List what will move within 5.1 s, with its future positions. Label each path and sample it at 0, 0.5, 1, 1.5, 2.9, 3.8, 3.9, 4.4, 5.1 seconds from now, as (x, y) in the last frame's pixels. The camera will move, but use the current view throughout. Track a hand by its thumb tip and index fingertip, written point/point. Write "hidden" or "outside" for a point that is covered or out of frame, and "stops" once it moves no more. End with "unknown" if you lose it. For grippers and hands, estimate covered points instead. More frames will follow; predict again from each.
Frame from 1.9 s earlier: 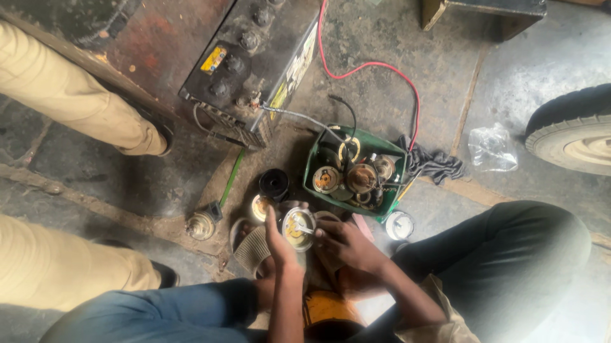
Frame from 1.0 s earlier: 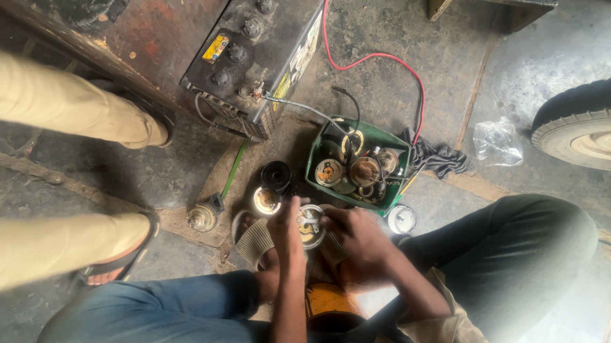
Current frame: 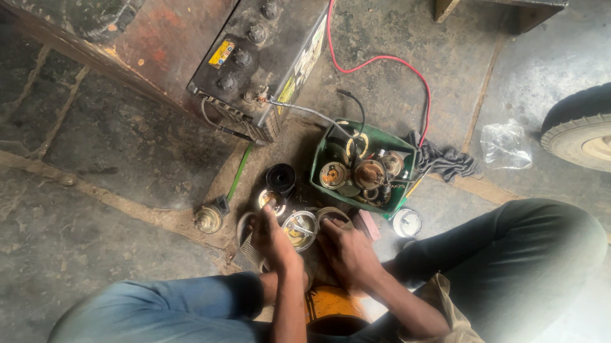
round metal horn body: (300, 230) (301, 226) (294, 222) (293, 211) (226, 120) (238, 84) (241, 82) (252, 79) (252, 78)
red cable: (384, 57) (384, 57) (384, 57) (384, 57) (384, 57) (388, 58) (393, 58) (458, 44) (441, 66)
dark cloth rag: (445, 161) (445, 161) (445, 161) (445, 161) (455, 150) (429, 118) (405, 113) (389, 108) (365, 100)
thin metal file: hidden hidden (343, 224) (397, 179) (397, 179) (397, 179) (397, 179) hidden hidden
left hand: (265, 210)/(273, 205) (267, 208)/(276, 201) (268, 215)/(286, 199) (265, 204)/(286, 184) (241, 139)/(226, 80) (240, 106)/(241, 64) (243, 103)/(244, 61) (245, 93)/(249, 52) (235, 91)/(242, 40)
right hand: (324, 241)/(322, 215) (313, 256)/(309, 259) (355, 220)/(360, 221) (432, 162)/(433, 174) (419, 130)/(430, 136) (437, 96)/(432, 102) (440, 85)/(430, 85) (339, 60)/(339, 54) (267, 59)/(271, 65)

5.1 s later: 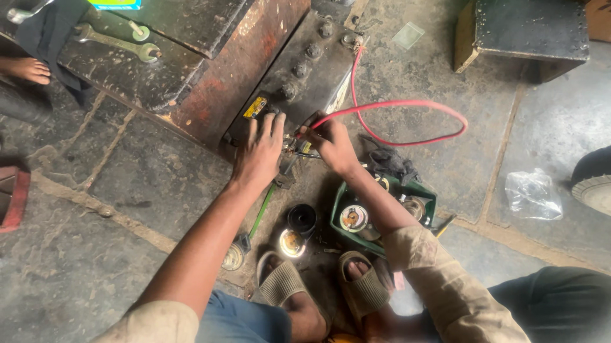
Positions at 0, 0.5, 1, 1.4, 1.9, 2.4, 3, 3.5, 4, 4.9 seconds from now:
red cable: (465, 130) (462, 125) (462, 121) (462, 120) (460, 119) (460, 118) (459, 116) (457, 121) stops

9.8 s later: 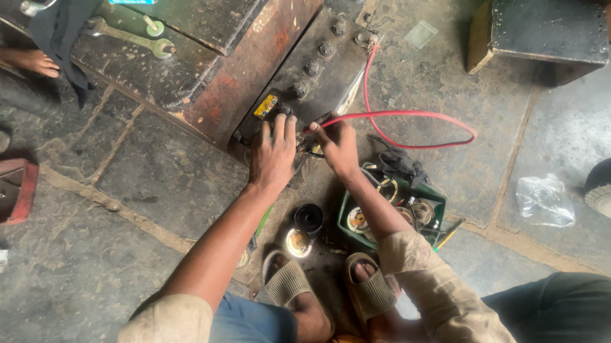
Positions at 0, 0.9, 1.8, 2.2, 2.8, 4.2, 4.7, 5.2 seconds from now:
round metal horn body: (299, 142) (321, 205) (325, 280) (328, 272) (332, 268) (337, 259) (334, 264) (341, 262)
red cable: (475, 136) (417, 104) stops
thin metal file: hidden hidden (357, 267) (370, 253) hidden (364, 278) (364, 272) hidden
left hand: (283, 159)/(287, 116) (337, 208)/(318, 178) (300, 267)/(331, 263) (304, 260)/(332, 254) (322, 270)/(325, 258) (330, 249)/(338, 241) (324, 251)/(340, 251) (323, 249)/(351, 249)
right hand: (310, 125)/(315, 128) (395, 263)/(400, 261) (381, 271)/(384, 269) (376, 268)/(377, 254) (340, 315)/(343, 268) (369, 281)/(355, 256) (372, 280)/(361, 258) (363, 289)/(358, 262)

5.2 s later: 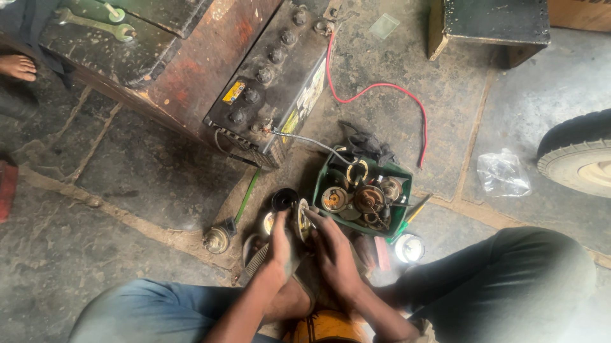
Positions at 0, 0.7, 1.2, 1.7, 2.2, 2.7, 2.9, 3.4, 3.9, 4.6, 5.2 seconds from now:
round metal horn body: (301, 220) (303, 220) (315, 222) (301, 218) (306, 214) (307, 216) (308, 215) (311, 221) (313, 220) (302, 239) (296, 236)
green-handled yellow screwdriver: (411, 216) (411, 216) (411, 216) (414, 214) (397, 236) (444, 203) (429, 151) (399, 213) (359, 217) (342, 273) (336, 268)
left hand: (283, 207)/(311, 210) (292, 207)/(310, 211) (312, 220)/(315, 208) (296, 210)/(301, 204) (302, 211)/(301, 201) (302, 212)/(304, 202) (304, 210)/(306, 199) (308, 215)/(295, 210) (307, 214)/(300, 208) (291, 229)/(301, 235) (286, 223)/(293, 246)
right hand: (314, 234)/(308, 210) (321, 238)/(314, 210) (328, 234)/(319, 216) (407, 213)/(407, 228) (399, 213)/(406, 228) (443, 199)/(452, 200) (415, 168)/(429, 151) (436, 211)/(426, 202) (428, 229)/(387, 222) outside/(384, 341) (408, 336)/(374, 329)

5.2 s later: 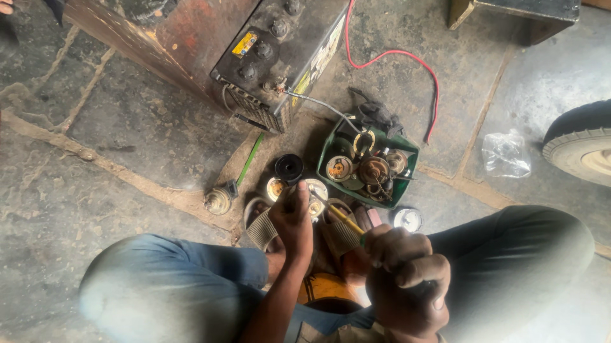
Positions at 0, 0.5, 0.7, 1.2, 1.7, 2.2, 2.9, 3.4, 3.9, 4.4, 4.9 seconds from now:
round metal horn body: (311, 199) (302, 200) (300, 205) (308, 210) (307, 209) (284, 186) (289, 180) (288, 179) (286, 176) stops
green-handled yellow screwdriver: (358, 231) (336, 242) (332, 251) (346, 272) (349, 259) (350, 212) (339, 215) (333, 209) (337, 208) (330, 208) (331, 208)
left hand: (302, 185)/(307, 209) (294, 187)/(298, 207) (293, 195)/(290, 203) (303, 202)/(305, 210) (302, 197)/(304, 207) (286, 179)/(284, 176) (289, 171)/(291, 173) (287, 171)/(288, 172) (280, 166)/(268, 164) (280, 166)/(281, 168) (281, 166)/(274, 163)
right hand: (438, 296)/(401, 288) (390, 320)/(367, 312) (376, 324)/(362, 319) outside outside/(386, 342) (399, 224)/(386, 209) (355, 221)/(340, 227) (355, 239)/(339, 200) (352, 213)/(341, 213) (346, 220)/(336, 207) (345, 221)/(336, 205)

